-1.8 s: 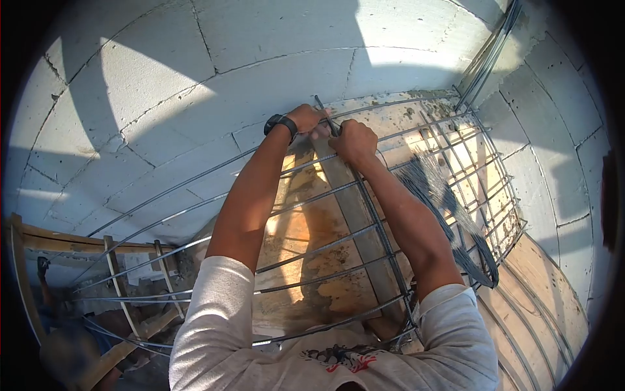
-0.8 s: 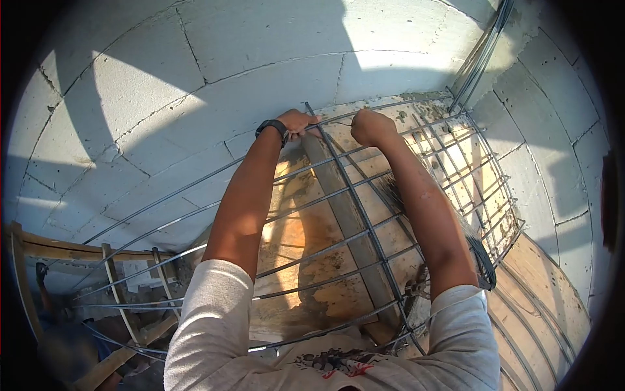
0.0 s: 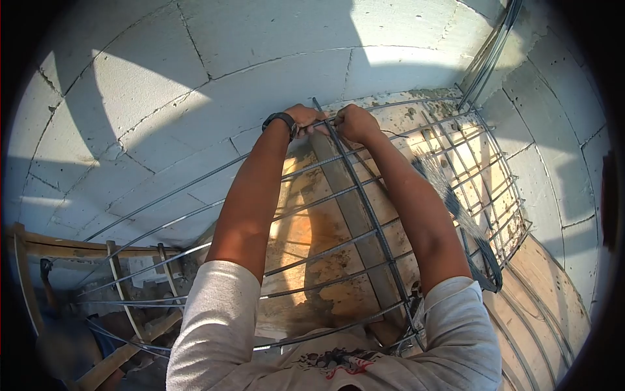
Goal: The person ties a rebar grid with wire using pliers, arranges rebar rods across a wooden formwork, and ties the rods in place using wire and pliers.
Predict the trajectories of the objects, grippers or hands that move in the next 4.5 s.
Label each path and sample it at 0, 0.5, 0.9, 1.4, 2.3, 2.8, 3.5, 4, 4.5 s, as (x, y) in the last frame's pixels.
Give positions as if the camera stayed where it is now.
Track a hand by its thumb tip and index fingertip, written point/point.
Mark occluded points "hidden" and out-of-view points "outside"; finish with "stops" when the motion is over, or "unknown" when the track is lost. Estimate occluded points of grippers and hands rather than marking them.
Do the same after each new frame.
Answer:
piece of thin tie wire: (334, 120) (332, 120) (329, 115) (374, 90) (361, 85) (333, 76) (326, 102) (334, 118) (322, 95)
left hand: (329, 114)/(323, 129) (328, 115)/(322, 127) (330, 115)/(318, 123) (324, 120)/(323, 121) (320, 124)/(319, 124) (323, 126)/(322, 124) (325, 122)/(321, 124) stops
right hand: (339, 127)/(340, 126) (336, 126)/(339, 126) (326, 125)/(339, 124) (326, 125)/(314, 105) (330, 123)/(314, 109) (319, 119)/(326, 114) (321, 102)/(327, 100) (340, 132)/(342, 129) (330, 102)/(330, 87)

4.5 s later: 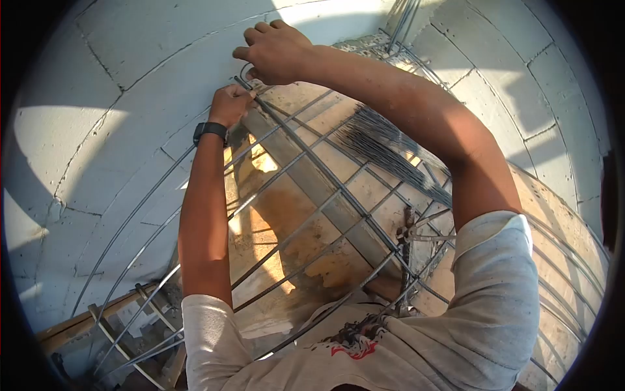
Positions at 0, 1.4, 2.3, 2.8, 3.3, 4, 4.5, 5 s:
piece of thin tie wire: (243, 70) (252, 60) (252, 60) (252, 60) (266, 63) (269, 64) (260, 90) (273, 95)
long-handled metal pliers: (404, 246) (286, 72) (263, 63) (256, 61) (275, 79) (277, 74) (276, 98) (250, 69)
left hand: (254, 92)/(250, 99) (254, 94)/(249, 100) (248, 101)/(246, 99) stops
right hand: (253, 72)/(249, 58) (320, 64)/(288, 57) (290, 41)/(263, 49) (271, 37)/(257, 46) (298, 64)/(302, 60) (303, 67)/(304, 57) (302, 120)/(315, 114) (274, 62)/(277, 39)

